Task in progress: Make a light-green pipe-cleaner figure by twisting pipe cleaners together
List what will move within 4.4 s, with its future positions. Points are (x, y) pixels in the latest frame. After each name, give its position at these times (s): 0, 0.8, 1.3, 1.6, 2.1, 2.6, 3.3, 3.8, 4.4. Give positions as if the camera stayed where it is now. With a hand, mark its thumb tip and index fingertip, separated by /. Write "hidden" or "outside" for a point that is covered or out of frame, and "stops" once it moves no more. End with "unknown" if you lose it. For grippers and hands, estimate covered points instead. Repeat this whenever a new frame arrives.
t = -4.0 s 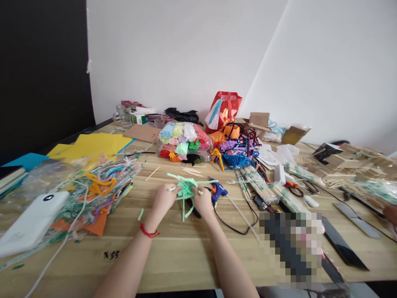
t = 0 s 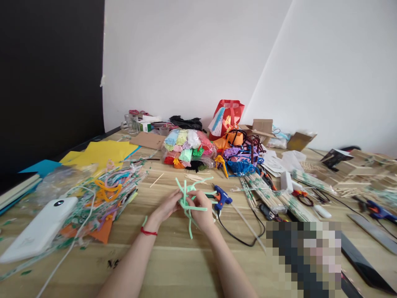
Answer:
light-green pipe-cleaner figure: (187, 201) (183, 193) (185, 196) (182, 194) (184, 196) (179, 193) (184, 198) stops
left hand: (186, 193)/(189, 190) (180, 188)/(184, 189) (183, 188)/(188, 189) (181, 185)/(188, 190) (181, 186)/(187, 192) (175, 184)/(184, 185) (183, 189)/(184, 194) stops
right hand: (188, 199)/(187, 196) (189, 197)/(188, 194) (191, 196)/(190, 193) (192, 195)/(190, 194) (196, 194)/(192, 191) (201, 203)/(195, 204) (190, 194)/(190, 193) (196, 190)/(191, 200) (190, 198)/(186, 201)

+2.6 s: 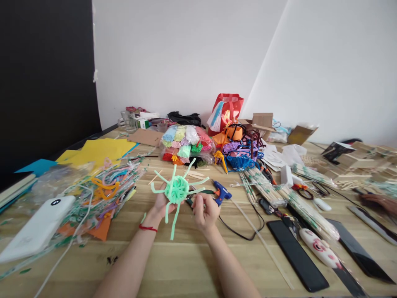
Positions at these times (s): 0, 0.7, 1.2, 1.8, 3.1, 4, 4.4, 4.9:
light-green pipe-cleaner figure: (177, 190) (182, 194) (183, 195) (184, 192) (185, 201) (192, 206) (191, 202) (187, 190)
left hand: (174, 180)/(183, 181) (181, 185)/(182, 190) (182, 186)/(183, 190) (181, 186)/(183, 188) (189, 191)/(194, 190) (194, 201)/(200, 194) (193, 195)/(198, 191) (181, 186)/(187, 184)
right hand: (199, 198)/(193, 200) (188, 190)/(188, 189) (194, 186)/(189, 196) (189, 194)/(185, 197) (195, 188)/(193, 186) (205, 184)/(204, 185) (208, 186)/(207, 186) (208, 191)/(206, 193)

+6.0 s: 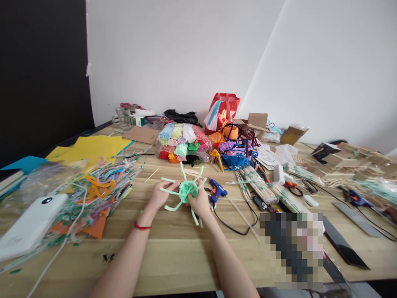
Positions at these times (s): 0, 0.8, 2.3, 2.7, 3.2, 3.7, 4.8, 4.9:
light-green pipe-cleaner figure: (188, 191) (188, 194) (189, 193) (194, 189) (194, 188) (193, 187) (175, 183) (178, 189)
left hand: (180, 185)/(181, 183) (181, 186)/(183, 186) (177, 185)/(180, 184) (186, 188)/(186, 183) (181, 183)/(178, 182) (179, 182)/(185, 179) (171, 176)/(177, 177) (174, 179)/(179, 178)

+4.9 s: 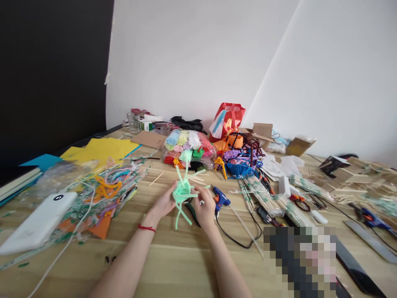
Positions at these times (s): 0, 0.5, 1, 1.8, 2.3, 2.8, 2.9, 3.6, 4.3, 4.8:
light-green pipe-cleaner figure: (182, 193) (183, 195) (184, 196) (189, 199) (173, 186) (188, 192) (189, 194) (194, 196) stops
left hand: (179, 183)/(184, 182) (183, 185)/(189, 186) (183, 187)/(186, 190) (189, 189)/(193, 186) (164, 176)/(167, 176) (180, 181)/(182, 181) (182, 183)/(183, 182) (177, 180)/(178, 181) (186, 188)/(187, 187) (184, 186)/(185, 187)
right hand: (197, 194)/(195, 188) (197, 192)/(190, 193) (188, 195)/(185, 203) (188, 197)/(184, 202) (192, 193)/(189, 203) (189, 193)/(189, 187) (190, 193)/(192, 187) stops

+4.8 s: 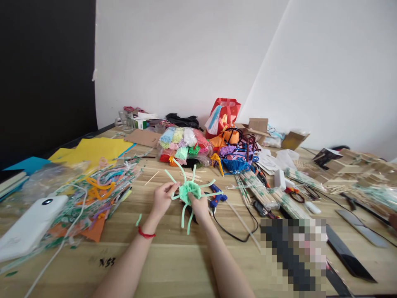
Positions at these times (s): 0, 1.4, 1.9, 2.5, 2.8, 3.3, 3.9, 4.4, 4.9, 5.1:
left hand: (180, 185)/(181, 187) (175, 182)/(174, 184) (187, 194)/(188, 185) (182, 190)/(185, 191) (185, 190)/(186, 185) (182, 190)/(183, 190) (159, 178)/(166, 180) (187, 192)/(190, 187) (187, 190)/(190, 193) (186, 193)/(190, 196)
right hand: (187, 192)/(189, 188) (187, 191)/(188, 188) (190, 190)/(191, 188) (192, 191)/(190, 189) (193, 190)/(191, 189) (187, 194)/(186, 196) (195, 197)/(195, 180) (199, 193)/(201, 179) stops

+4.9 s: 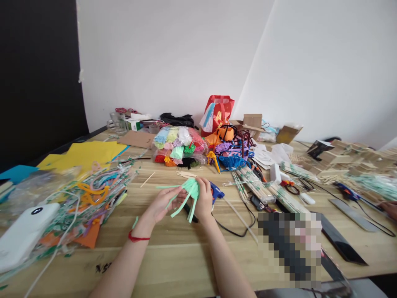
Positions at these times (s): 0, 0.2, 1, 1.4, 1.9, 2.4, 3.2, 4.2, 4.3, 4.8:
light-green pipe-cleaner figure: (190, 187) (190, 189) (191, 188) (191, 187) (194, 186) (192, 186) (178, 178) (185, 180) (189, 181) (189, 187)
left hand: (182, 190)/(186, 193) (182, 192)/(185, 195) (187, 193)/(185, 200) (186, 190)/(189, 195) (185, 190)/(192, 196) (191, 195)/(193, 196) (172, 184)/(173, 185) (184, 191)/(185, 192) (186, 194)/(189, 194) (183, 195)/(185, 194)
right hand: (195, 193)/(196, 178) (194, 194)/(195, 179) (192, 193)/(195, 180) (190, 192)/(194, 182) (193, 191)/(200, 180) (197, 192)/(198, 178) (194, 186)/(193, 191) (192, 185)/(192, 189) (193, 186)/(196, 190) (200, 185)/(201, 187)

